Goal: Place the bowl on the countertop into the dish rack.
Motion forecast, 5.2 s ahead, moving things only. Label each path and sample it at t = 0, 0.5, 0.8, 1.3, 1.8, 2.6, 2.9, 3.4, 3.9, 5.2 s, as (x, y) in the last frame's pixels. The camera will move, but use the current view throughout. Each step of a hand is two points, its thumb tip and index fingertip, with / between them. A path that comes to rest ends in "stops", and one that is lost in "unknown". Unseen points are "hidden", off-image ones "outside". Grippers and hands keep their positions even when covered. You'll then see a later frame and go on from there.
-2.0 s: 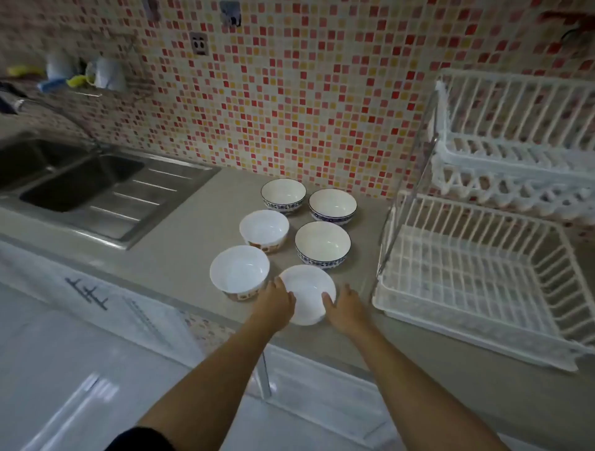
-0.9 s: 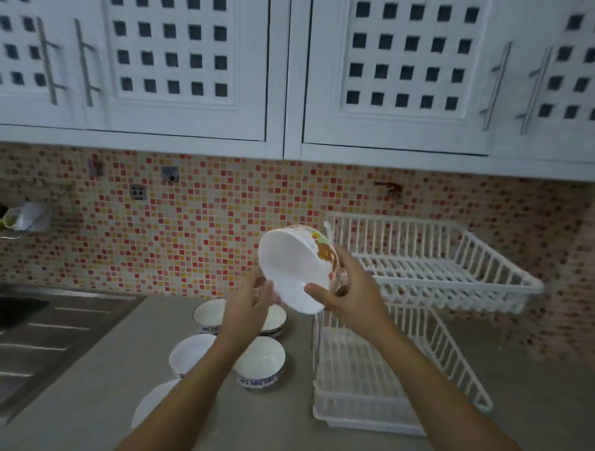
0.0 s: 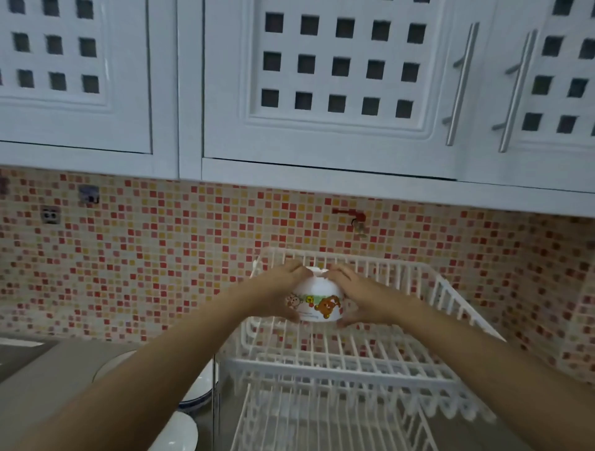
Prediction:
white bowl with bear cartoon: (316, 296) (312, 310) (309, 310) (302, 310) (302, 310) (302, 310) (302, 310) (302, 310) (302, 310) hidden
white bowl with cartoon print: outside outside outside outside outside (28, 341) (150, 248) (306, 242) (326, 260) (305, 306)
left hand: (302, 317)/(314, 269) (292, 336)/(309, 286) (291, 314)/(300, 265) (109, 291)/(113, 268) outside outside/(7, 342) (122, 277)/(141, 258) (273, 224)/(252, 185) (300, 271)/(314, 230) (285, 315)/(294, 265)
right hand: (334, 327)/(319, 272) (340, 333)/(320, 291) (341, 311)/(314, 278) (124, 290)/(147, 263) outside (78, 349)/(103, 326) (193, 240)/(222, 243) (307, 238)/(335, 205) (321, 293)/(328, 224) (316, 315)/(309, 269)

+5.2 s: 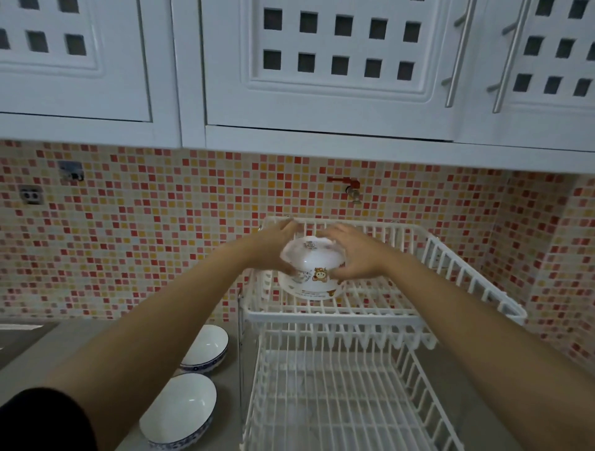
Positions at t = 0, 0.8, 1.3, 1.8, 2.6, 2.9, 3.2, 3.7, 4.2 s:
white bowl with cartoon print: (93, 416) (93, 416) (95, 409) (85, 384) (212, 197) (295, 226) (329, 232) (326, 237) (320, 267)
left hand: (297, 275)/(302, 230) (56, 332)/(48, 322) (65, 415)/(51, 419) (37, 405)/(35, 395) (159, 210)/(170, 214) (249, 185)/(262, 174) (312, 255)/(325, 195) (296, 274)/(306, 217) (293, 291)/(307, 256)
right hand: (326, 274)/(316, 233) (102, 330)/(120, 307) (133, 387)/(137, 379) (131, 363)/(130, 357) (242, 218)/(246, 187) (326, 220)/(315, 179) (359, 249)/(344, 201) (357, 277)/(355, 201) (348, 303)/(338, 250)

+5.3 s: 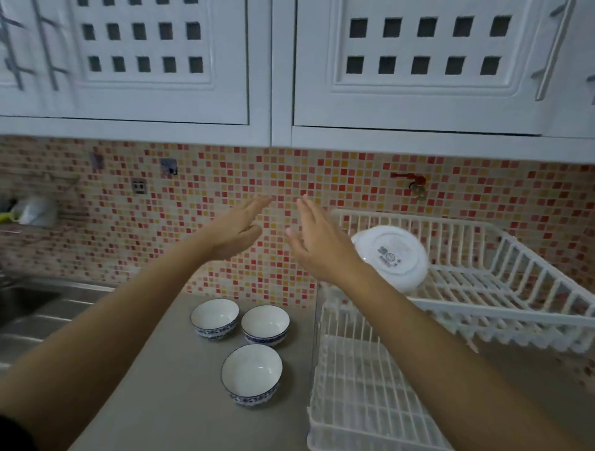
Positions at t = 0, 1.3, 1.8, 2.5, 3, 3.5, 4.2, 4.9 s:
blue floral ceramic bowl: (252, 374) (249, 374) (225, 307) (304, 175) (472, 178) (491, 210) (495, 241) (474, 271)
left hand: (259, 224)/(267, 195) (225, 390)/(221, 384) (191, 312)/(199, 303) (257, 189)/(259, 171) (429, 184)/(415, 177) (472, 195)/(484, 159) (490, 265)/(480, 207) (462, 288)/(459, 248)
right hand: (285, 227)/(296, 198) (261, 391)/(279, 369) (243, 327)/(268, 296) (346, 196)/(359, 167) (533, 173)/(527, 199) (520, 218)/(521, 185) (515, 273)/(500, 221) (498, 300)/(483, 257)

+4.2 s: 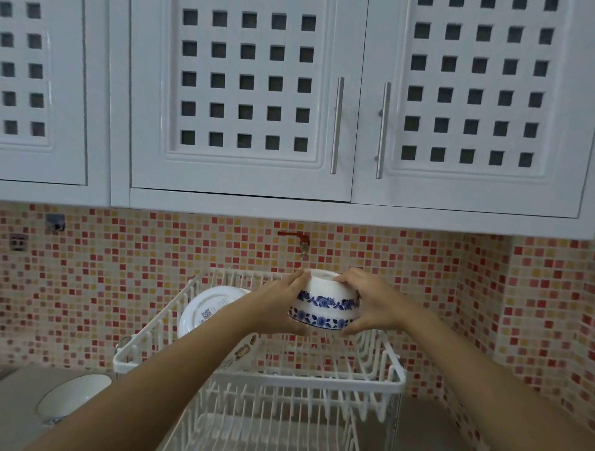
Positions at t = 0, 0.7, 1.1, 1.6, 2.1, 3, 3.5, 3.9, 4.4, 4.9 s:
blue floral ceramic bowl: (324, 300) (319, 332) (319, 334) (309, 342) stops
blue floral ceramic bowl: (73, 397) (73, 397) (73, 397) (73, 397) (73, 397) (76, 406) (87, 412) (76, 363) (74, 318) (159, 273)
left hand: (312, 326)/(310, 266) (301, 351)/(305, 308) (294, 342)/(301, 306) (269, 290)/(281, 270) (66, 269)/(65, 259) (35, 387)/(25, 394) (32, 408)/(37, 409) (24, 356)/(30, 358) (4, 303)/(21, 292) (67, 255)/(96, 252)
right hand: (335, 334)/(330, 280) (335, 364)/(326, 316) (329, 363)/(324, 321) (305, 286)/(303, 263) (102, 268)/(123, 249) (98, 377)/(108, 365) (114, 385)/(116, 384) (97, 339)/(102, 334) (89, 296)/(99, 281) (172, 241)/(184, 235)

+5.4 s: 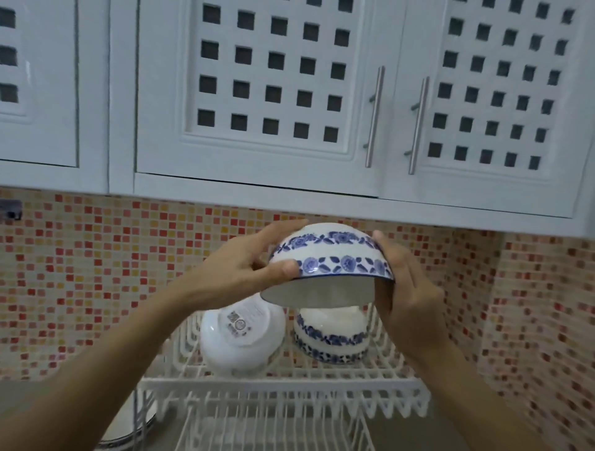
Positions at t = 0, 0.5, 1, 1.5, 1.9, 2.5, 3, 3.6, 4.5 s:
blue floral ceramic bowl: (327, 264) (352, 280) (341, 302) (339, 316) (333, 317) stops
blue patterned ceramic bowl: (128, 423) (128, 423) (128, 423) (128, 423) (128, 423) (128, 423) (128, 423) (126, 420) (35, 288)
left hand: (307, 268)/(319, 216) (354, 308)/(342, 258) (342, 339)/(335, 292) (340, 355)/(334, 302) (279, 263)/(270, 242) (49, 275)/(43, 257) (69, 371)/(63, 369) (84, 430)/(87, 431) outside
right hand: (378, 260)/(381, 231) (370, 306)/(370, 246) (356, 332)/(354, 277) (356, 343)/(352, 292) (293, 277)/(299, 250) (84, 282)/(113, 258) (132, 369)/(144, 348) (148, 427)/(161, 420) (82, 257)/(97, 258)

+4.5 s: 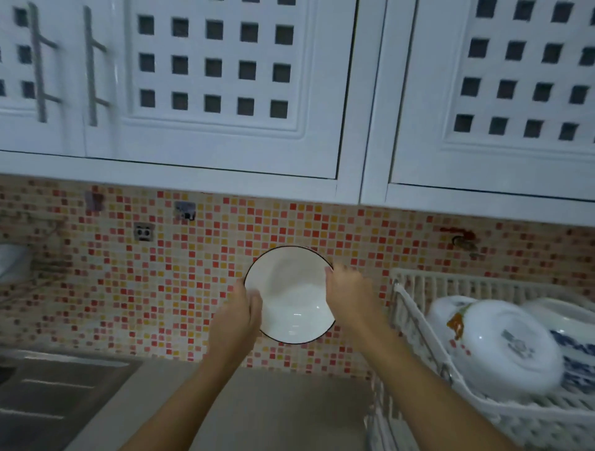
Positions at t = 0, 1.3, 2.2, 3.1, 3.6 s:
blue patterned ceramic bowl: (291, 294) outside outside outside outside
left hand: (255, 287)/(252, 278) outside outside outside outside/(573, 281)
right hand: (330, 266)/(331, 265) outside outside outside outside

